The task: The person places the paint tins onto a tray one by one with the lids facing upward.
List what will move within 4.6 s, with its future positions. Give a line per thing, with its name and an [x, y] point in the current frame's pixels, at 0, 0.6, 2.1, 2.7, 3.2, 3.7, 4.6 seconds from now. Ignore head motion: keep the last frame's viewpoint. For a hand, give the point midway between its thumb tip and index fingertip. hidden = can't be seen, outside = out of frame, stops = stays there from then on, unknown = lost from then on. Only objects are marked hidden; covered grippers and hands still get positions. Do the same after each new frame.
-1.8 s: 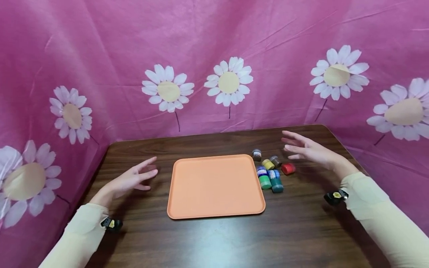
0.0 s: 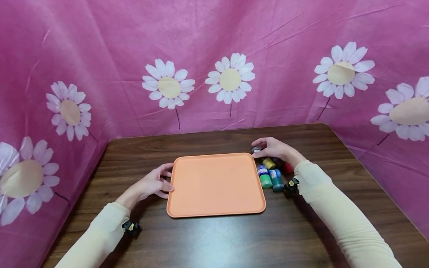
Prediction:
brown paint tin: [256, 152] [256, 152] [221, 151] [202, 155] [196, 158] [192, 161] [188, 164]
right hand: [257, 151] [257, 152] [222, 150] [203, 156] [195, 161] [191, 164] [186, 166]

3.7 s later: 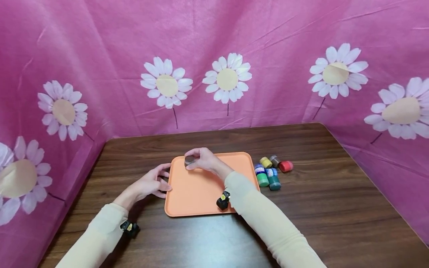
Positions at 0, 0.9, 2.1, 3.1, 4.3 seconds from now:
right hand: [189, 164] [184, 166] [182, 166] [189, 160] [241, 166]

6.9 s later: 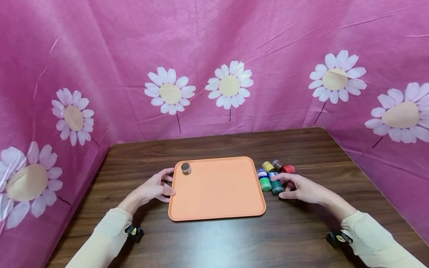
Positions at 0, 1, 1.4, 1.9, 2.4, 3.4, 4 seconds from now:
dark green paint tin: [277, 188] [278, 187] [278, 179] [274, 162] [257, 155] [225, 150] [214, 152]
right hand: [281, 189] [282, 188] [284, 181] [279, 164] [261, 155] [228, 148] [217, 149]

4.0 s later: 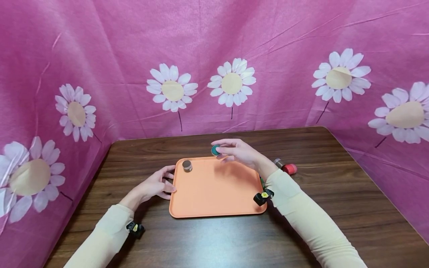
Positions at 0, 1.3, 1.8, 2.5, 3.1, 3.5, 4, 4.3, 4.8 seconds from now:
dark green paint tin: [216, 150] [209, 160] [205, 161] stops
right hand: [219, 147] [211, 162] [206, 163] [206, 162] [206, 162] [208, 163] [208, 162] [209, 162] [214, 158]

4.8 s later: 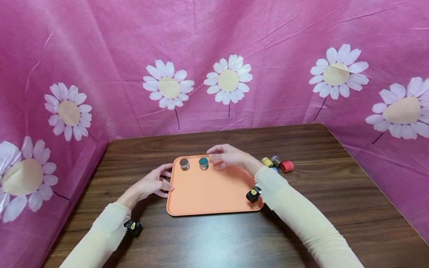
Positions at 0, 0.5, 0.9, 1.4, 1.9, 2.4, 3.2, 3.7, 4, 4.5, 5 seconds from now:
blue paint tin: [275, 170] [275, 170] [275, 170] [275, 170] [273, 173] [275, 178] stops
right hand: [212, 157] [236, 152] [259, 154] [279, 167] [280, 178] [277, 180] [278, 184] stops

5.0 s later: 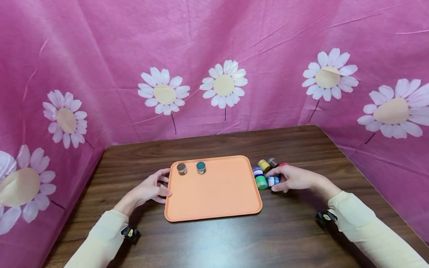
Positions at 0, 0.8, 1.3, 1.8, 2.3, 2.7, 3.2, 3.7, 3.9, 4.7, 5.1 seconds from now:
blue paint tin: [273, 181] [267, 173] [257, 167] [244, 158] [230, 152] [222, 151] [221, 150] [222, 154] [223, 156] [222, 162] [222, 163]
right hand: [275, 185] [267, 177] [258, 169] [246, 159] [232, 154] [222, 153] [222, 152] [223, 156] [224, 158] [222, 163] [221, 164]

